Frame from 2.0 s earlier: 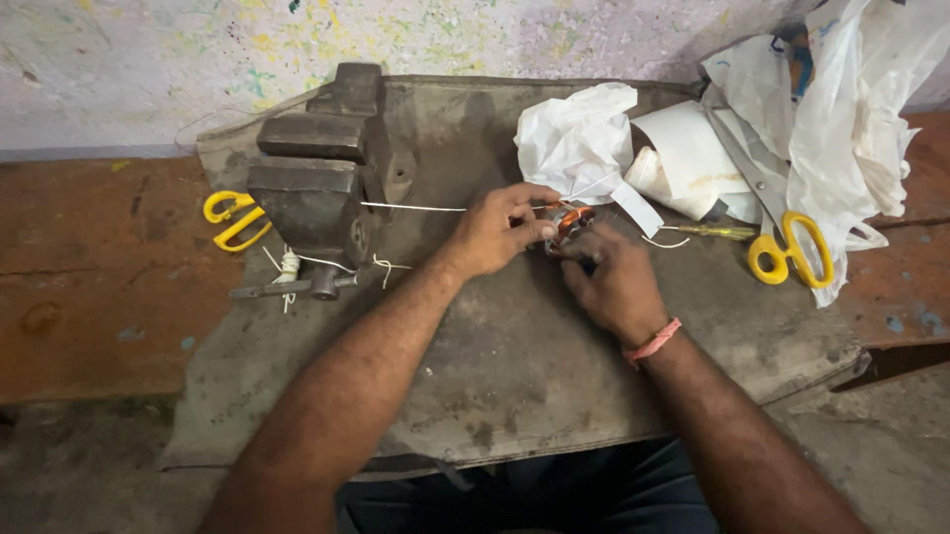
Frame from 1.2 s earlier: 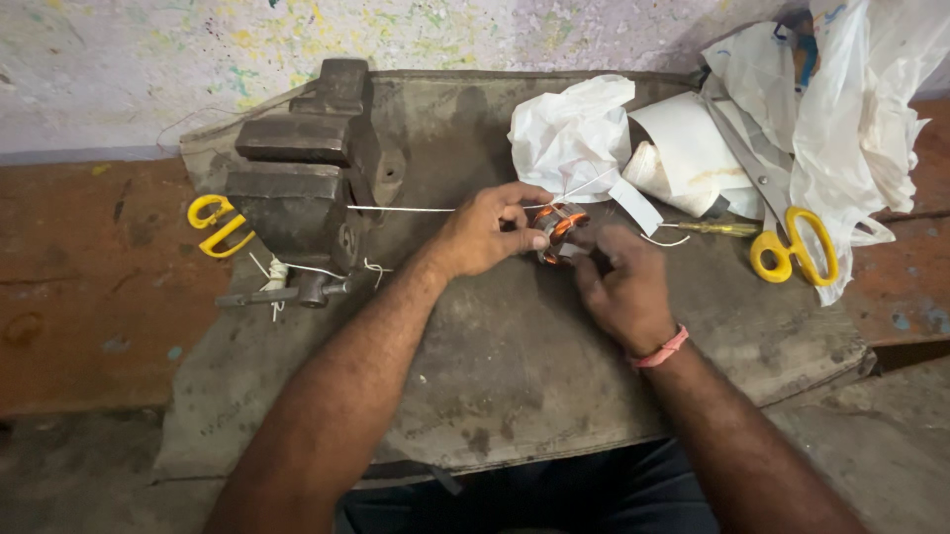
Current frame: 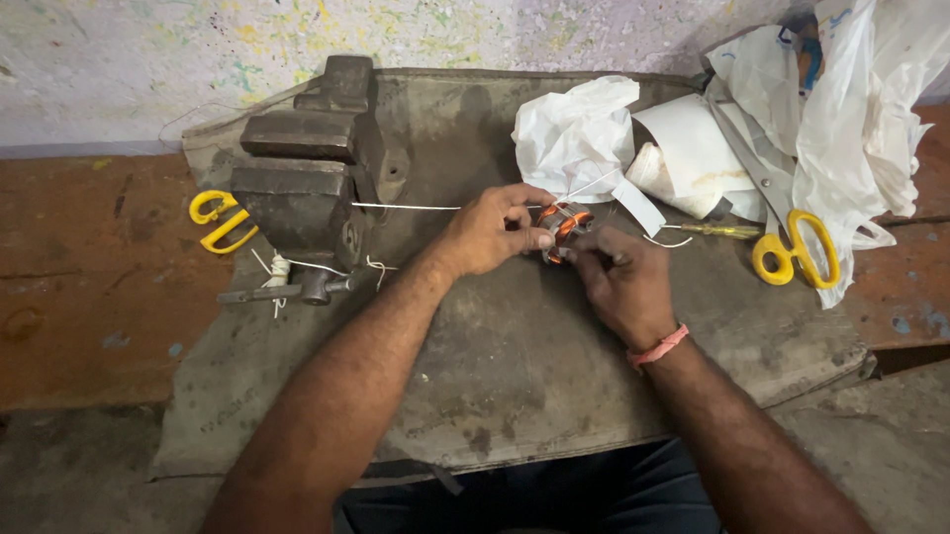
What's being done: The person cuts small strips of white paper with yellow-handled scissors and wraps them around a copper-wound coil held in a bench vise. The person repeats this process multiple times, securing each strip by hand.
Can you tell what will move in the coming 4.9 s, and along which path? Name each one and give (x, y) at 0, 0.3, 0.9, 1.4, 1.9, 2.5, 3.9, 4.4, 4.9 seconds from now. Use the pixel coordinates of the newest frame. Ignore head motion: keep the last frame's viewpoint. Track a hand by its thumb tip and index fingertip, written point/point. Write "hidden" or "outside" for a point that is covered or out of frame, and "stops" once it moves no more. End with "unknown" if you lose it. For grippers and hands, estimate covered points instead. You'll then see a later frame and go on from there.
right hand: (576, 252)/(574, 247) (577, 255)/(573, 249) (571, 265)/(564, 258) (567, 263)/(562, 254) (574, 283)/(548, 262) (576, 290)/(557, 274) (580, 288)/(561, 276) (581, 286)/(556, 275) (562, 296)/(543, 278)

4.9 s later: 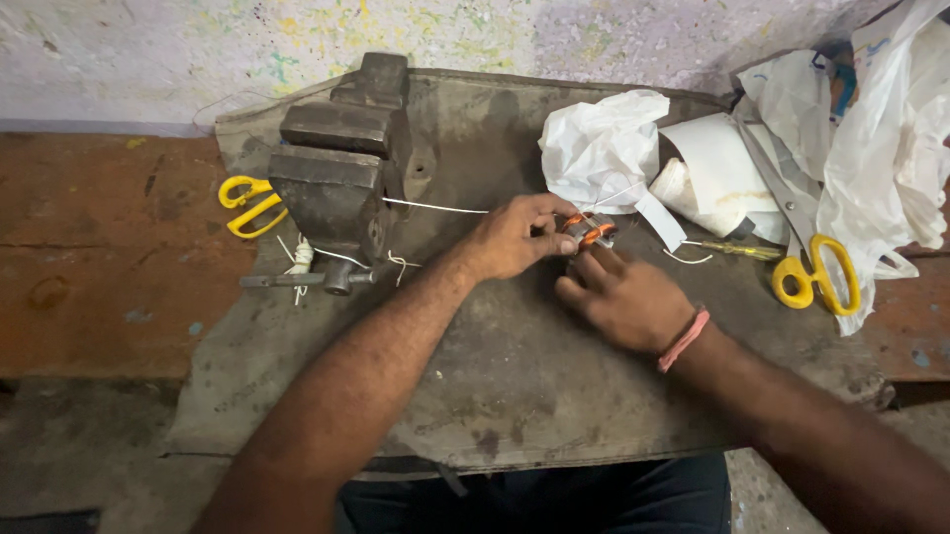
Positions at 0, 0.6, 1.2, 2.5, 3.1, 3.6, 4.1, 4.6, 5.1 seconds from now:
copper-wound coil: (588, 234) (591, 237) (588, 238) (596, 236) (595, 236) (606, 238) (604, 241) (597, 260) (589, 261)
large yellow-handled scissors: (796, 224) (796, 224) (796, 224) (796, 224) (796, 224) (796, 224) (798, 216) (764, 245) (757, 268)
left hand: (571, 247)/(576, 219) (572, 252)/(579, 223) (565, 257)/(581, 213) (570, 261)/(574, 222) (572, 264)/(580, 230) (581, 262)/(584, 200) (573, 277)/(604, 201) (563, 285)/(601, 233) (557, 294)/(598, 228)
right hand: (588, 300)/(570, 282) (597, 291)/(580, 271) (587, 277)/(586, 267) (592, 267)/(603, 258) (592, 267)/(600, 266) (637, 241)/(657, 233) (810, 216)/(816, 180) (736, 246)/(766, 213) (729, 282)/(737, 256)

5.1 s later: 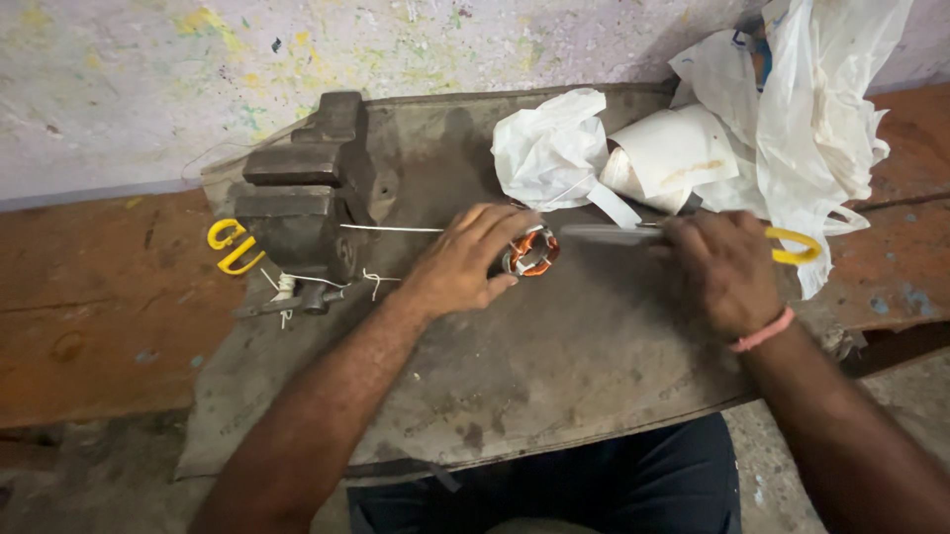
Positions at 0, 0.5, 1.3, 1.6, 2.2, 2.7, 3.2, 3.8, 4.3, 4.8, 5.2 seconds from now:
large yellow-handled scissors: (695, 237) (669, 266) (652, 291) (652, 291) (649, 270) (641, 283) (638, 260) (650, 270) (659, 283) (657, 279) (652, 274)
left hand: (508, 285)/(530, 219) (522, 298)/(517, 218) (524, 302)/(522, 226) (526, 297)/(520, 221) (527, 289)/(520, 221) stops
right hand: (662, 254)/(663, 229) (628, 292)/(601, 251) (577, 300)/(572, 273) (571, 296)/(574, 273) (568, 283)/(566, 257) (556, 278)/(563, 265) (545, 271)/(553, 261) (560, 281)/(563, 262) (573, 291)/(572, 259) (559, 264)/(577, 278) (565, 285)/(561, 257)

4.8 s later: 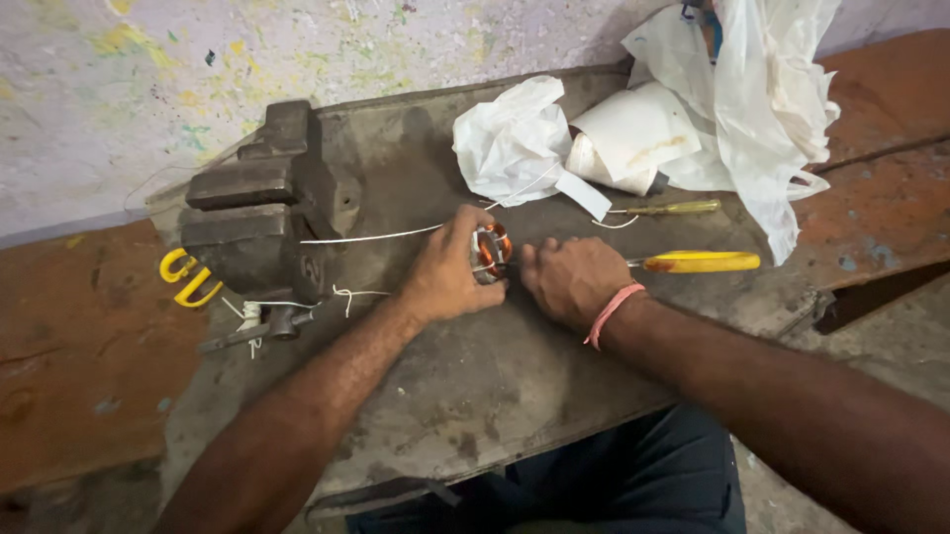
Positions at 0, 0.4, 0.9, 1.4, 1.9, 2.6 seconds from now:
copper-wound coil: (490, 252) (491, 252) (490, 250) (491, 252) (484, 245) (483, 214)
large yellow-handled scissors: (628, 264) (622, 259) (619, 256) (616, 255) (623, 262) (648, 250)
left hand: (502, 285)/(486, 221) (502, 282)/(485, 220) (503, 279)/(486, 218) (505, 284)/(486, 220) (503, 279)/(491, 209) (477, 223)/(444, 164)
right hand: (529, 261)/(550, 272) (538, 281)/(532, 253) (530, 263)/(534, 256) (527, 258)/(540, 265) (538, 268)/(538, 252) (566, 242)/(576, 234)

